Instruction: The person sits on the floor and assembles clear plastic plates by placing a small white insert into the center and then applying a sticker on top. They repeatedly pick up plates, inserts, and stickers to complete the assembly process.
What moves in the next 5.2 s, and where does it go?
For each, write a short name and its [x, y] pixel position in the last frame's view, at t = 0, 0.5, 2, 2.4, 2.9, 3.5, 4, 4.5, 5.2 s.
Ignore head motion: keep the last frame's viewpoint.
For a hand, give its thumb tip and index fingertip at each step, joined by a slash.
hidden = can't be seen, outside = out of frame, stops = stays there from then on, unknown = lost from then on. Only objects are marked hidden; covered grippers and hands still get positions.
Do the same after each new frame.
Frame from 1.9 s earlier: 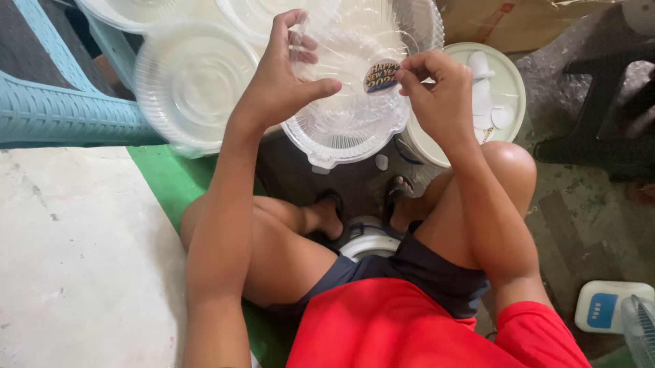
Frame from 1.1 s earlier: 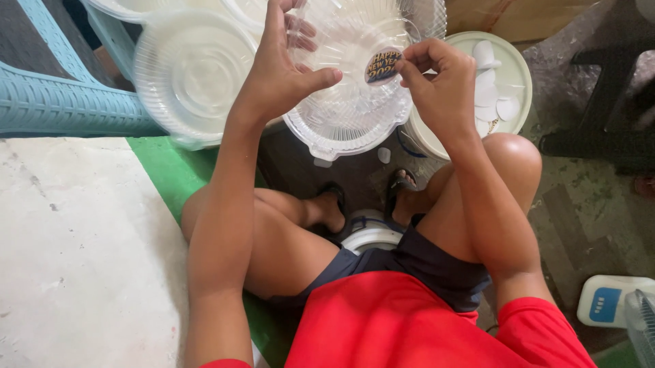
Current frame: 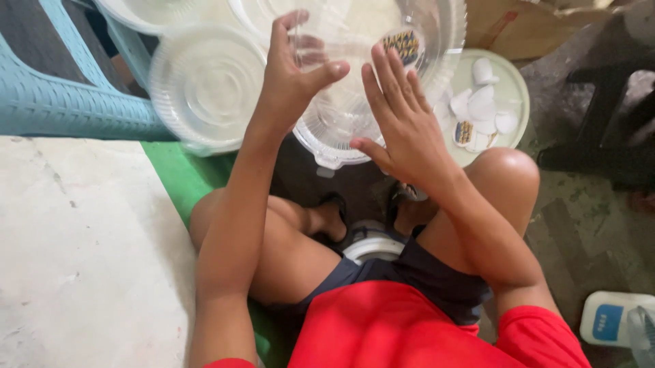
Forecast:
clear ribbed plastic container: [374, 51] [371, 50] [365, 102] [359, 115] [370, 116] [387, 129] outside [255, 81] [232, 95]
round New Year sticker: [400, 48] [392, 53] [376, 89] [375, 103] [362, 107] [410, 96] outside outside hidden
left hand: [344, 66]/[308, 18] [336, 68]/[303, 24] [326, 72]/[290, 28] [341, 69]/[312, 37] [330, 76]/[335, 47] [351, 89]/[324, 27] [119, 12]/[140, 25] [198, 38]/[208, 46] [187, 40]/[172, 46]
right hand: [347, 145]/[364, 66] [382, 103]/[387, 62] [421, 89]/[427, 66] [399, 113]/[412, 108] [403, 112]/[434, 69] [477, 84]/[458, 55] [460, 97]/[447, 75] [361, 155]/[371, 111] [282, 99]/[290, 73]

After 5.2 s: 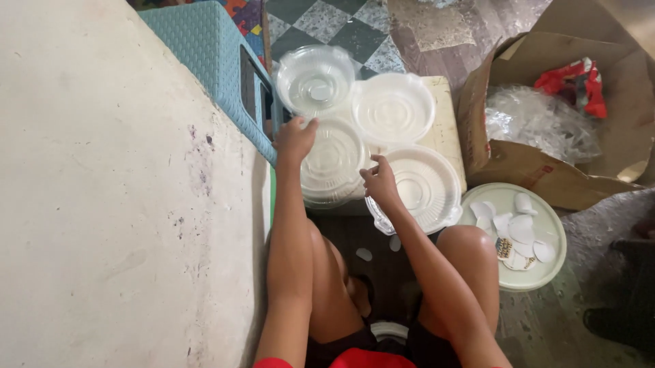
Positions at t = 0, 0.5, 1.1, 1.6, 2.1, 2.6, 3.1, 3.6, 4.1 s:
clear ribbed plastic container: [414, 189] [414, 189] [410, 187] [410, 187] [411, 185] [422, 177] [404, 123] [365, 112] [364, 82]
left hand: [318, 118]/[304, 121] [389, 176]/[382, 169] [402, 238]/[402, 227] [396, 232]/[397, 224] [405, 224]/[405, 222] [419, 164]/[418, 169] [393, 132]/[393, 146] [341, 101]/[348, 114] [295, 100]/[309, 113]
right hand: [362, 170]/[372, 157] [383, 173]/[390, 158] [420, 234]/[416, 213] [422, 235]/[421, 230] [420, 224]/[422, 223] [450, 203]/[489, 175] [446, 208]/[460, 192] [457, 199]/[472, 176] [456, 199]/[478, 185]

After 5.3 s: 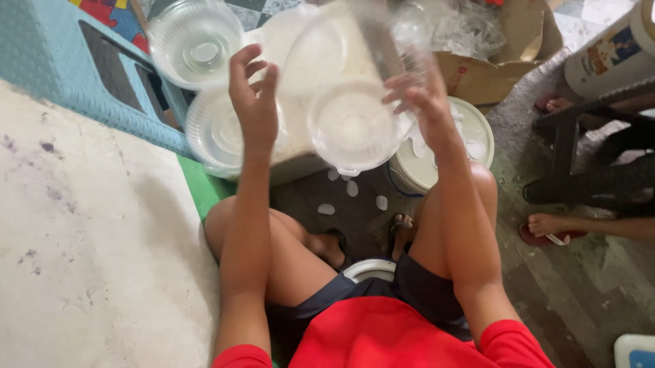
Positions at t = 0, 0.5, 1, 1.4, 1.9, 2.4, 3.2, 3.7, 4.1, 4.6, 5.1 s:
clear ribbed plastic container: [343, 72] [353, 133] [346, 160] [346, 125] [351, 115] stops
round New Year sticker: [442, 158] [442, 158] [444, 159] [446, 154] [449, 118] [366, 107] [330, 87] [335, 97] [339, 104] stops
left hand: [272, 65]/[260, 49] [326, 104]/[303, 90] [329, 122]/[311, 124] [314, 103]/[292, 105] [310, 106]/[287, 95] [329, 94]/[329, 78] [342, 97]/[332, 108] [337, 106]/[333, 116] [337, 111]/[334, 121] [339, 110]/[329, 121] [338, 112]/[328, 121]
right hand: [405, 87]/[412, 47] [451, 96]/[444, 97] [437, 168]/[451, 158] [440, 162]/[448, 158] [440, 122]/[434, 115] [352, 118]/[367, 132] [340, 101]/[335, 95] [344, 110]/[337, 110] [349, 112]/[341, 117] [345, 117]/[344, 116] [345, 116]/[344, 119]

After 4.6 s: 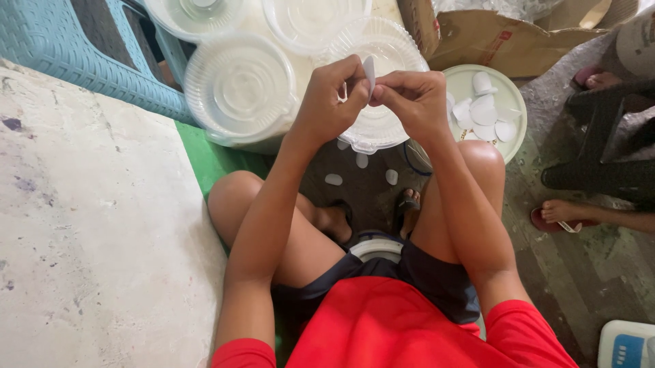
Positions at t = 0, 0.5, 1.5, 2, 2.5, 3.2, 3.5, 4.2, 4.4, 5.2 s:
round New Year sticker: [369, 76] [369, 74] [373, 73] [375, 69] [376, 67] [378, 58] [377, 55] [373, 57] stops
left hand: [365, 82]/[353, 95] [364, 84]/[351, 95] [367, 80]/[360, 92] [371, 74]/[366, 88] [373, 71]/[364, 86] [372, 74]/[369, 79] [369, 78]/[374, 78] [366, 79]/[370, 80] [363, 78]/[367, 79] [363, 80]/[371, 82]
right hand: [371, 90]/[369, 88] [370, 89]/[369, 92] [376, 85]/[372, 83] [377, 84]/[373, 80] [383, 81]/[376, 76] [376, 79]/[376, 73] [376, 77]/[371, 70] [371, 79]/[366, 73] [368, 79]/[364, 73] [377, 76]/[373, 75]

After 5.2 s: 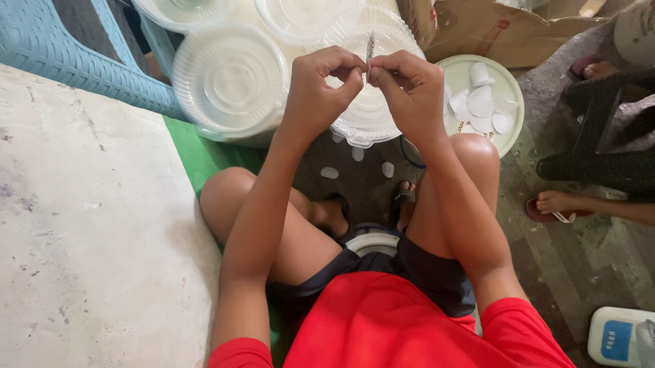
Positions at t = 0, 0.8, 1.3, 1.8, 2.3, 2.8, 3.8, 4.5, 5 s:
left hand: [358, 72]/[367, 74] [360, 72]/[364, 76] [358, 72]/[364, 75] [367, 63]/[366, 57] [370, 60]/[376, 55] [371, 60]/[376, 55] [373, 60]/[376, 56] [374, 62]/[376, 56] [368, 72]/[374, 58]

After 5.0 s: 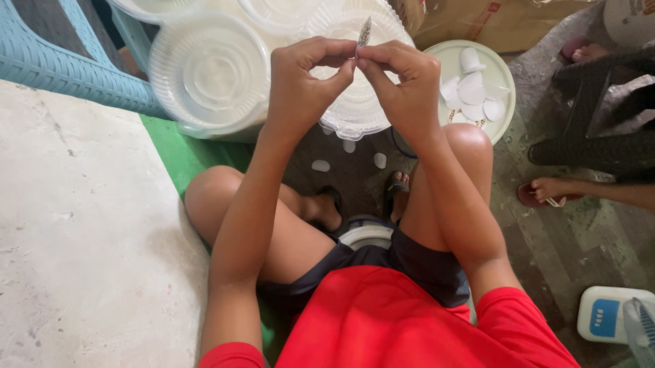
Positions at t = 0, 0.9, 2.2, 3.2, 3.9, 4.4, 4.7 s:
left hand: [352, 63]/[358, 48] [350, 63]/[358, 38] [355, 56]/[360, 37] [356, 67]/[364, 58] [359, 69]/[366, 60] [353, 68]/[365, 64] [353, 70]/[358, 69]
right hand: [360, 60]/[356, 57] [364, 60]/[364, 56] [361, 66]/[363, 71] [365, 67]/[369, 71] stops

